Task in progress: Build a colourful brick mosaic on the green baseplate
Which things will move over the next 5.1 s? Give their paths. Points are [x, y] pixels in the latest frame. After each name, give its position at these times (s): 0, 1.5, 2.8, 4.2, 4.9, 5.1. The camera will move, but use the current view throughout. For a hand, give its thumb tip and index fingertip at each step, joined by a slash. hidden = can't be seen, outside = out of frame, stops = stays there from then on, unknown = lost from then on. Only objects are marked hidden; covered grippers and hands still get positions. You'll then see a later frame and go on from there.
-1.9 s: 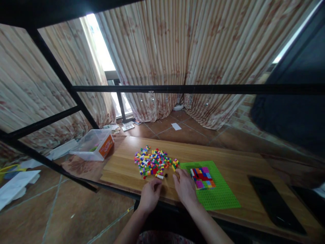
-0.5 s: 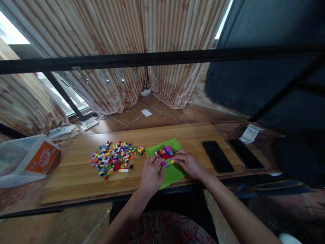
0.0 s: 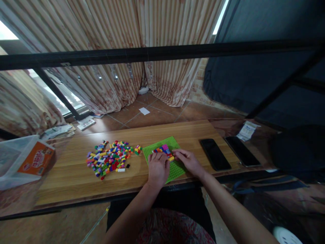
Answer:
long white brick: [121, 170] [121, 170] [121, 170] [168, 159] stops
left hand: [168, 161]/[169, 161] [143, 171]/[145, 166] [115, 178]/[118, 173] [168, 158]/[167, 161] [168, 162]/[168, 162] [167, 162]/[168, 161]
right hand: [175, 153]/[171, 152] [179, 148]/[175, 153] [175, 158]/[175, 157] [175, 155]/[172, 156] [169, 157]/[171, 157] [169, 158]/[170, 156]

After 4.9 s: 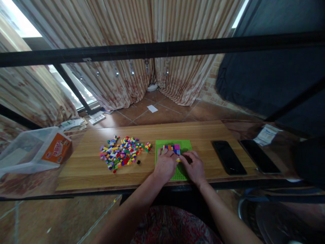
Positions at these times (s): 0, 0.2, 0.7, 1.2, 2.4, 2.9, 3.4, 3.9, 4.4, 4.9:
left hand: [179, 161]/[178, 161] [178, 161]/[179, 160] [178, 165]/[179, 158] [139, 166]/[138, 156] [173, 152]/[175, 155] [177, 154]/[178, 160] [175, 157]/[178, 160] [177, 162]/[177, 158] [143, 169]/[147, 162] [126, 177]/[128, 171]

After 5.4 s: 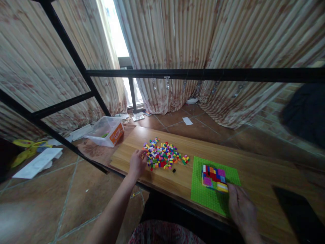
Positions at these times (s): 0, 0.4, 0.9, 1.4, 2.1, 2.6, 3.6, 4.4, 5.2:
left hand: [146, 156]/[147, 152] [145, 147]/[150, 145] [144, 146]/[147, 142] [151, 150]/[153, 149] [149, 151]/[155, 150] [149, 152]/[153, 149] [203, 163]/[206, 164] [205, 163]/[209, 164] [200, 165]/[205, 164]
right hand: [231, 189]/[225, 187] [231, 188]/[225, 187] [230, 188]/[225, 186] [230, 187]/[225, 186] [231, 186]/[224, 186] [230, 186]/[224, 186] [237, 167]/[229, 166] [212, 164]/[207, 166] [212, 166]/[208, 167]

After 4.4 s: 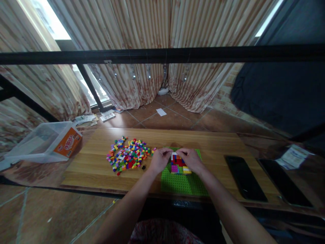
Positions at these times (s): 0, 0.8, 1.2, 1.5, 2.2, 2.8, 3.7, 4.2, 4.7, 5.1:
left hand: [171, 153]/[175, 153] [167, 156]/[171, 154] [125, 156]/[129, 153] [126, 146]/[130, 142] [129, 145]/[130, 147] [171, 154]/[173, 156] [175, 155]/[175, 154] [174, 155]/[175, 154] [131, 168]/[133, 165] [112, 173]/[114, 170]
right hand: [177, 152]/[174, 155] [177, 154]/[175, 156] [184, 152]/[182, 152] [181, 157]/[179, 157] [191, 165]/[189, 164] [181, 151]/[178, 150] [178, 153]/[175, 154] [177, 153]/[175, 154] [155, 158]/[152, 159] [119, 159]/[120, 156]

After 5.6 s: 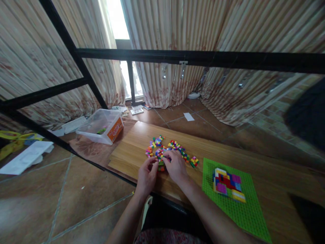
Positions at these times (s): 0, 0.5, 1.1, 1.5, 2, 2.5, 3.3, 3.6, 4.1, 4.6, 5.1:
white brick: [162, 158] [175, 169] [178, 179] [176, 177] [199, 179] [220, 172] stops
left hand: [159, 163]/[159, 159] [179, 171]/[179, 176] [181, 178]/[178, 185] [179, 178]/[177, 183] [205, 183]/[203, 184] [213, 169]/[214, 166] [218, 169]/[219, 167] [219, 169]/[219, 169] [214, 175]/[214, 170] [165, 178]/[164, 173] [163, 164]/[163, 160]
right hand: [163, 158]/[162, 158] [178, 167]/[175, 170] [185, 167]/[181, 173] [188, 163]/[183, 160] [204, 183]/[198, 182] [223, 174]/[221, 176] [227, 169]/[227, 168] [223, 169]/[221, 169] [231, 171]/[228, 170] [186, 178]/[184, 174] [181, 171]/[180, 168]

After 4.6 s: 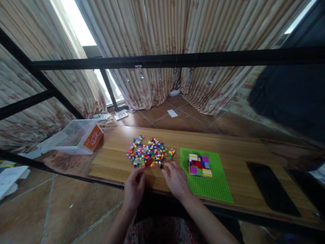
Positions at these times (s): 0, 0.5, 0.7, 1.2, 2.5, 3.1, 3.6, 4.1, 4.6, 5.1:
lime green brick: hidden hidden hidden [159, 163] [196, 161] [201, 162] stops
left hand: [145, 174]/[145, 170] [143, 162]/[143, 158] [143, 161]/[143, 158] [157, 164]/[157, 165] [192, 170]/[194, 164] [194, 169]/[198, 164] [195, 169]/[198, 165] stops
right hand: [164, 170]/[163, 167] [161, 165]/[160, 163] [161, 165]/[160, 159] [165, 169]/[161, 162] [199, 163]/[203, 165] [206, 161]/[202, 159] [203, 163]/[202, 165] stops

